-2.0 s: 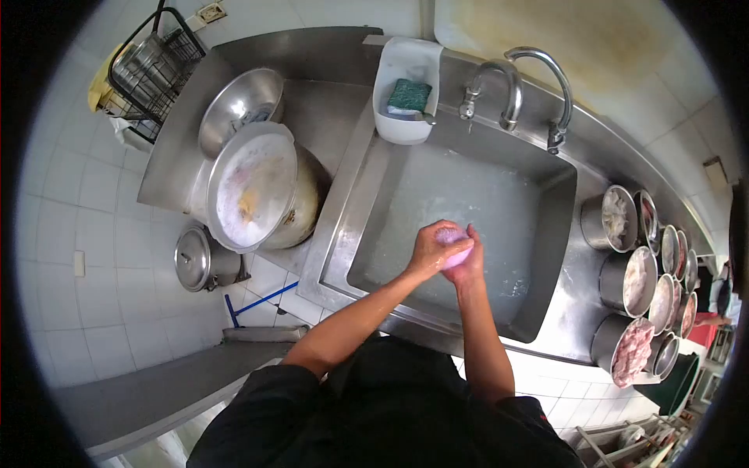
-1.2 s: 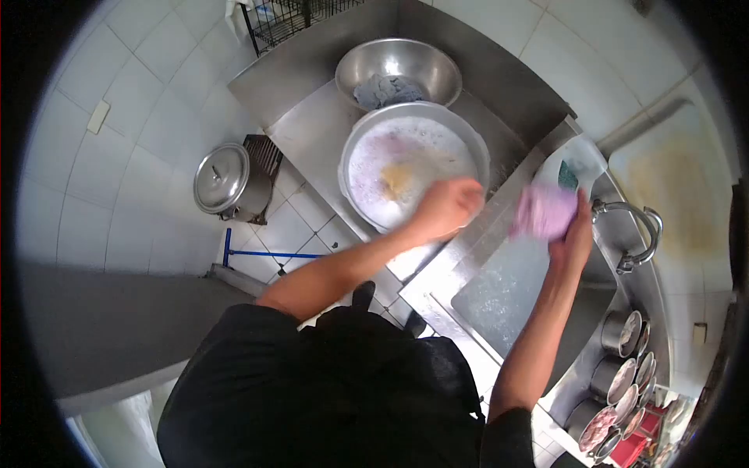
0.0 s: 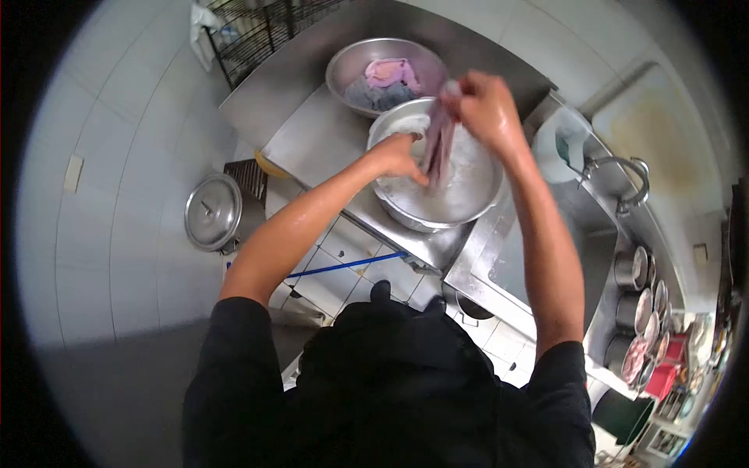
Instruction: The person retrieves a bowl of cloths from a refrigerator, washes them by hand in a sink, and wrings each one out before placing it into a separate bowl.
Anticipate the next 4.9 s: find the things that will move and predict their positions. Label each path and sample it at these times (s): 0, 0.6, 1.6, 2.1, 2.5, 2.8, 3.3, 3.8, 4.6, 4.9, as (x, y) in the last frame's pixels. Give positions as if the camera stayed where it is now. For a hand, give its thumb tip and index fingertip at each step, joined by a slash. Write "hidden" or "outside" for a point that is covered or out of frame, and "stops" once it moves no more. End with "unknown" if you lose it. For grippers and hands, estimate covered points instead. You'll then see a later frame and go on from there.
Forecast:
pale lilac cloth: (439, 138) (465, 131) (515, 151) (533, 268) (517, 248) (516, 263) (513, 240) (513, 266) (518, 270) (553, 265)
left hand: (421, 172)/(417, 143) (477, 129)/(477, 120) (533, 143)/(532, 143) (526, 251)/(520, 240) (530, 236)/(532, 237) (526, 251)/(523, 254) (523, 227)/(527, 234) (513, 245)/(505, 247) (517, 267)/(511, 251) (534, 268)/(533, 258)
right hand: (450, 98)/(457, 101) (475, 126)/(451, 128) (545, 157)/(529, 162) (564, 269)/(568, 279) (534, 250)/(534, 249) (536, 260)/(535, 268) (531, 240)/(529, 241) (539, 266)/(536, 275) (532, 272)/(534, 276) (568, 267)/(568, 267)

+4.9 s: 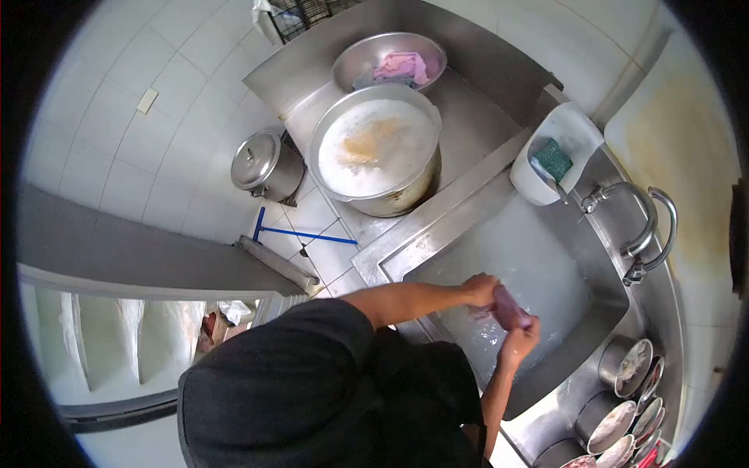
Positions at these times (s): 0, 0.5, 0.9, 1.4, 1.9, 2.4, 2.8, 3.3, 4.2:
pale lilac cloth: (506, 308) (528, 311) (503, 313) (522, 263) (384, 63) stops
white cloth: hidden hidden hidden hidden (347, 156) (291, 101) (340, 137) (351, 86) (357, 113)
left hand: (488, 303)/(494, 292) (530, 305)/(531, 306) (510, 299)/(509, 310) (457, 234)/(466, 257) (317, 155)/(322, 142) (325, 157)/(349, 128) (335, 173)/(354, 143) (357, 118)/(373, 122) (344, 88)/(366, 93)
right hand: (516, 316)/(517, 316) (546, 316)/(536, 304) (489, 309)/(497, 310) (501, 206)/(494, 212) (367, 176)/(380, 170) (300, 52)/(310, 48) (354, 123)/(361, 117) outside (355, 123)/(365, 115)

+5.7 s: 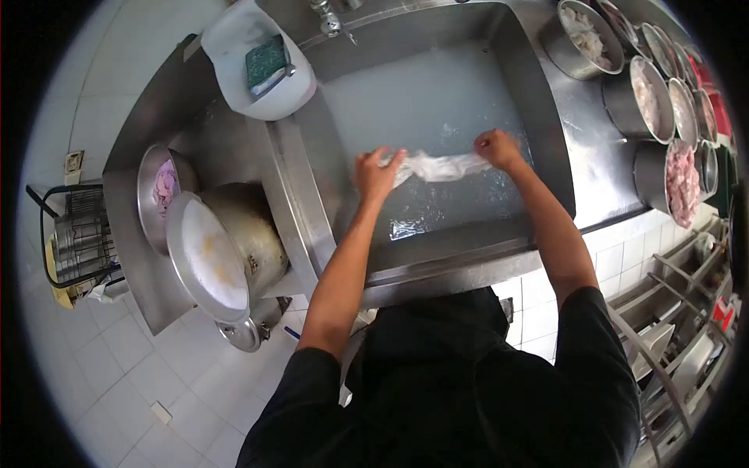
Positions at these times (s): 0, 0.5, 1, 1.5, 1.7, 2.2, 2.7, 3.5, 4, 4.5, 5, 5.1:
white cloth: (438, 167) (386, 167) (414, 151) (383, 169) (411, 166) (388, 186) (420, 174) (409, 170) (398, 183) (412, 170) (445, 165) (443, 150)
left hand: (404, 157)/(389, 156) (367, 148)/(395, 145) (383, 151)/(374, 150) (392, 155)/(407, 157) (395, 159)/(396, 165) (378, 167)/(398, 163) (375, 160)/(370, 159) (388, 169)/(398, 169) (390, 154)/(419, 154) (388, 181)/(375, 183) (419, 162)/(424, 155) (422, 159)/(418, 152)
right hand: (472, 148)/(479, 145) (365, 192)/(375, 172) (455, 148)/(466, 146) (376, 188)/(382, 184) (428, 141)/(432, 143) (366, 191)/(369, 193) (455, 146)/(464, 146) (421, 151)/(432, 150) (385, 211)/(386, 199) (452, 160)/(457, 156) (481, 175)/(499, 160) (495, 161)/(504, 148)

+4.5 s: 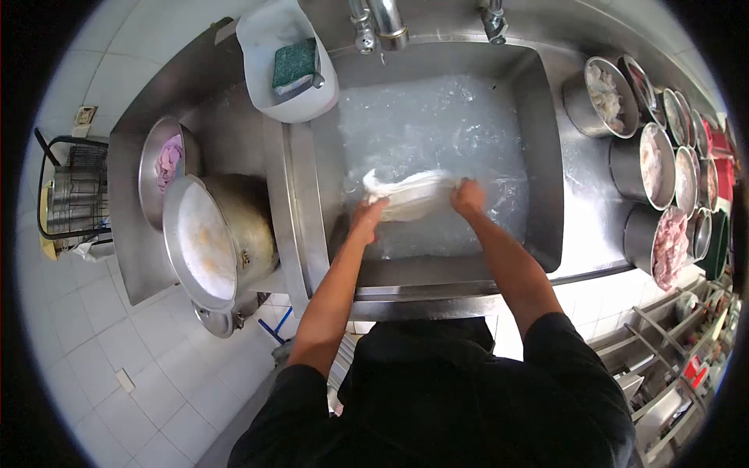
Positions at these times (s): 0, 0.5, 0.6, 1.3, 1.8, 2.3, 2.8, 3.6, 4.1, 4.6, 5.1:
white cloth: (412, 194) (447, 203) (447, 185) (444, 195) (394, 197) (381, 201) (355, 235) (569, 345) (694, 371) hidden hidden
left hand: (387, 201)/(375, 199) (422, 193)/(427, 186) (425, 188)/(422, 180) (431, 203)/(441, 177) (377, 183)/(397, 172) (380, 189)/(404, 188) (370, 200)/(393, 208) (475, 267)/(462, 252) (513, 306)/(495, 302) unknown
right hand: (452, 192)/(457, 188) (479, 226)/(498, 215) (494, 209)/(504, 198) (460, 168)/(440, 170) (417, 187)/(404, 191) (403, 192)/(403, 197) (357, 266)/(364, 256) (585, 342)/(585, 334) (673, 379)/(676, 362) unknown

